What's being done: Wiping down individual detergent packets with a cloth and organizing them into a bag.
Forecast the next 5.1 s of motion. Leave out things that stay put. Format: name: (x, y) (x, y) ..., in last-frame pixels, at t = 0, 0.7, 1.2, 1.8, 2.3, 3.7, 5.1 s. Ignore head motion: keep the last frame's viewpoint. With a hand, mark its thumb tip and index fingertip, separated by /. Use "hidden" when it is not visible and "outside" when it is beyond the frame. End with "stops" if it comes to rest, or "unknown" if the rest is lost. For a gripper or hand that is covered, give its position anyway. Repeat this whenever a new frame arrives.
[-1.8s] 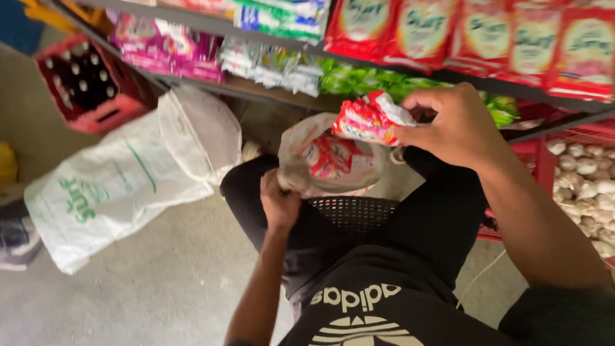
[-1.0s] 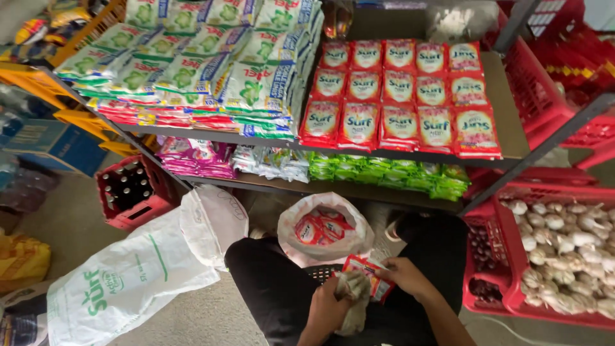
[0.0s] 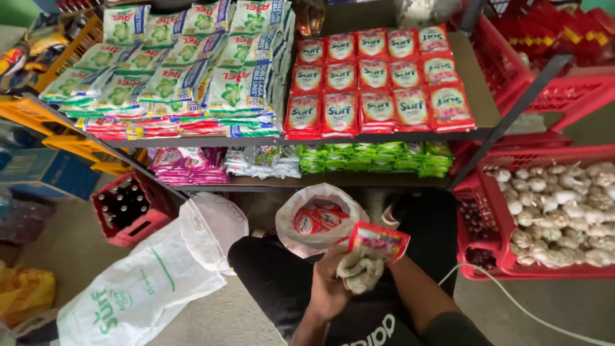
strip of red Surf detergent packets: (379, 241) (395, 217) (413, 254) (388, 256) (366, 281) (348, 247) (374, 247)
beige wiping cloth: (360, 270) (342, 269) (374, 288) (320, 259) (337, 234) (358, 251) (359, 281)
left hand: (371, 279)/(369, 257) (343, 274)/(343, 253) (379, 289)/(381, 279) (331, 260)/(324, 246) (330, 240)/(328, 227) (353, 264)/(348, 244) (359, 286)/(356, 270)
right hand: (373, 249)/(372, 248) (386, 229)/(365, 226) (423, 251)/(383, 235) (415, 236)/(377, 226) (383, 264)/(350, 258) (391, 257)/(357, 255) (404, 227)/(378, 217)

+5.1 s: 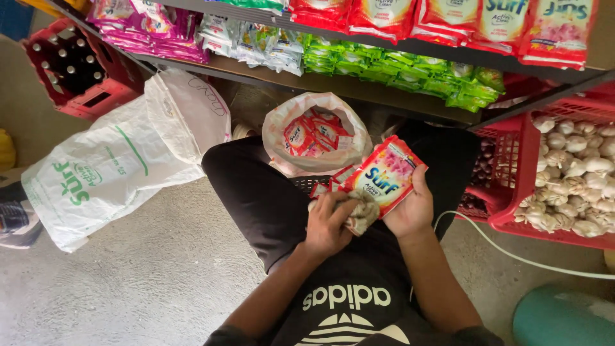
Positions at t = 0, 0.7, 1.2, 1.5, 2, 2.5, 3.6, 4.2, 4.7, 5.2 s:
strip of red Surf detergent packets: (382, 179) (372, 174) (373, 170) (375, 184) (386, 184) (355, 181) (362, 169) (356, 189) (363, 159) (371, 183)
beige wiping cloth: (359, 213) (371, 218) (384, 203) (346, 198) (342, 204) (338, 197) (344, 169) (338, 160) (353, 181) (300, 193)
left hand: (357, 217)/(359, 202) (370, 220)/(374, 205) (373, 212)/(382, 193) (352, 201)/(348, 184) (354, 200)/(355, 186) (328, 201)/(326, 196) (342, 181)/(338, 150) (336, 174)/(332, 153) (348, 192)/(346, 177) (297, 176)/(295, 177)
right hand: (425, 164)/(394, 146) (414, 170)/(378, 157) (419, 183)/(380, 174) (395, 173)/(367, 166) (390, 206)/(365, 181) (365, 191)/(342, 189) (381, 182)/(347, 175) (372, 192)/(342, 182) (390, 182)/(355, 173) (413, 189)/(383, 168)

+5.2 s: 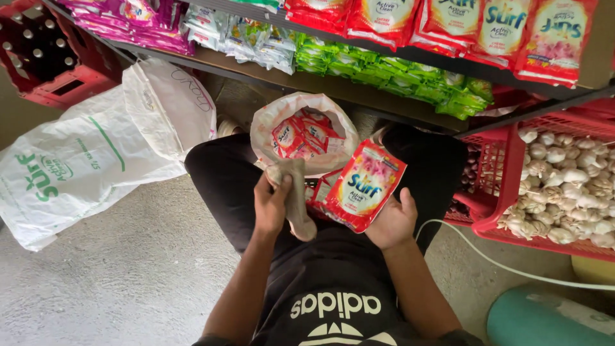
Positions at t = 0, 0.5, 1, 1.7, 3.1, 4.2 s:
strip of red Surf detergent packets: (364, 186) (339, 208) (350, 174) (364, 182) (344, 203) (355, 207)
beige wiping cloth: (293, 195) (322, 170) (360, 207) (316, 207) (307, 231) (318, 250)
left hand: (291, 177)/(288, 179) (317, 182)/(314, 167) (355, 216)/(357, 196) (320, 209)/(315, 197) (311, 231)/(320, 223) (336, 240)/(329, 236)
right hand: (405, 194)/(376, 172) (365, 204)/(332, 192) (392, 190)/(354, 181) (410, 190)/(372, 167) (395, 195)/(362, 185) (410, 201)/(368, 186)

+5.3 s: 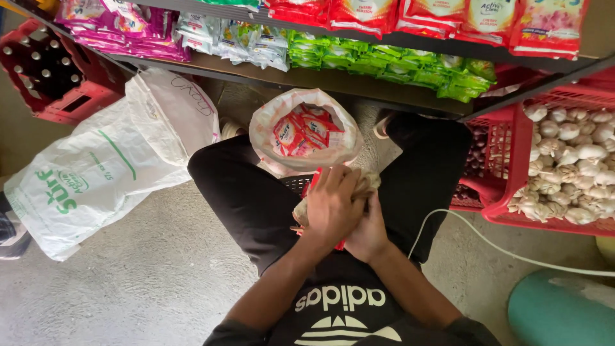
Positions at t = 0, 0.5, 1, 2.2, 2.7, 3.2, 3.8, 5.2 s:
strip of red Surf detergent packets: (315, 183) (330, 168) (357, 193) (361, 183) (352, 188) (374, 187) (348, 168) (342, 202)
beige wiping cloth: (363, 185) (363, 186) (329, 186) (335, 225) (344, 246) (339, 201) (369, 192) (307, 240)
left hand: (362, 188)/(361, 175) (363, 196)/(358, 178) (325, 193)/(325, 179) (334, 230)/(340, 220) (357, 232)/(348, 229) (331, 214)/(331, 198) (369, 206)/(361, 192) (324, 238)/(325, 224)
right hand: (375, 192)/(339, 184) (391, 189)/(348, 181) (412, 185)/(358, 171) (421, 171)/(371, 161) (411, 174)/(334, 175) (441, 183)/(367, 158) (410, 179)/(372, 176) (365, 184)/(321, 190)

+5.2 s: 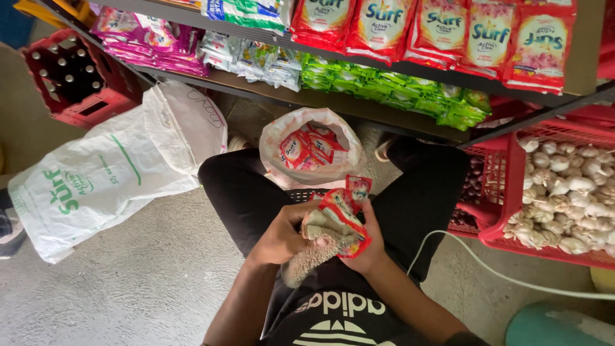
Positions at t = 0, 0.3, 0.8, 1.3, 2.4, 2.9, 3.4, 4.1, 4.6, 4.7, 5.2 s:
strip of red Surf detergent packets: (346, 216) (364, 212) (362, 198) (351, 197) (359, 211) (376, 202) (355, 212) (341, 239) (331, 257) (332, 265) (342, 243)
beige wiping cloth: (315, 246) (317, 266) (356, 203) (366, 231) (344, 205) (321, 237) (312, 262) (302, 277) (250, 313) (265, 317) (298, 263)
left hand: (332, 245)/(333, 232) (329, 260)/(333, 254) (349, 218)/(348, 201) (364, 238)/(361, 228) (342, 212)/(338, 204) (327, 242)/(331, 231) (308, 256)/(335, 244) (316, 250)/(324, 248) (267, 315)/(290, 291) (283, 341)/(276, 334) (311, 237)/(320, 234)
right hand: (370, 200)/(326, 203) (415, 184)/(366, 171) (395, 203)/(350, 186) (415, 190)/(347, 169) (392, 193)/(341, 183) (419, 177)/(370, 165) (392, 172)/(351, 172) (366, 228)/(329, 230) outside/(312, 303) outside/(306, 315) (376, 245)/(331, 234)

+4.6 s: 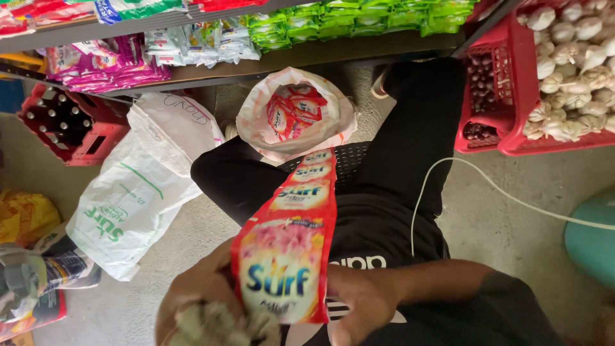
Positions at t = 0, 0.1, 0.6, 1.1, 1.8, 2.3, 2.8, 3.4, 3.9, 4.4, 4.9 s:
strip of red Surf detergent packets: (290, 245) (285, 259) (320, 216) (337, 190) (330, 165) (342, 175) (340, 176) (337, 186) (336, 194) (334, 189) (328, 174)
beige wiping cloth: (221, 327) (218, 337) (271, 256) (289, 192) (340, 180) (322, 169) (308, 167) (303, 246) (300, 238) (288, 234) (342, 207)
left hand: (245, 320)/(258, 292) outside (275, 226)/(289, 217) (281, 196)/(282, 188) (337, 192)/(331, 182) (321, 182)/(314, 168) (311, 176)/(305, 166) (311, 237)/(310, 230) (290, 204)/(306, 205) (277, 197)/(287, 200) (345, 214)/(337, 199)
right hand: (342, 341)/(275, 302) outside/(268, 317) (356, 206)/(306, 211) (392, 173)/(324, 170) (380, 172)/(337, 172) (386, 165)/(326, 164) (392, 160)/(331, 153) (388, 146)/(331, 156) (353, 169)/(313, 186) (370, 162)/(327, 169) (369, 174)/(338, 181)

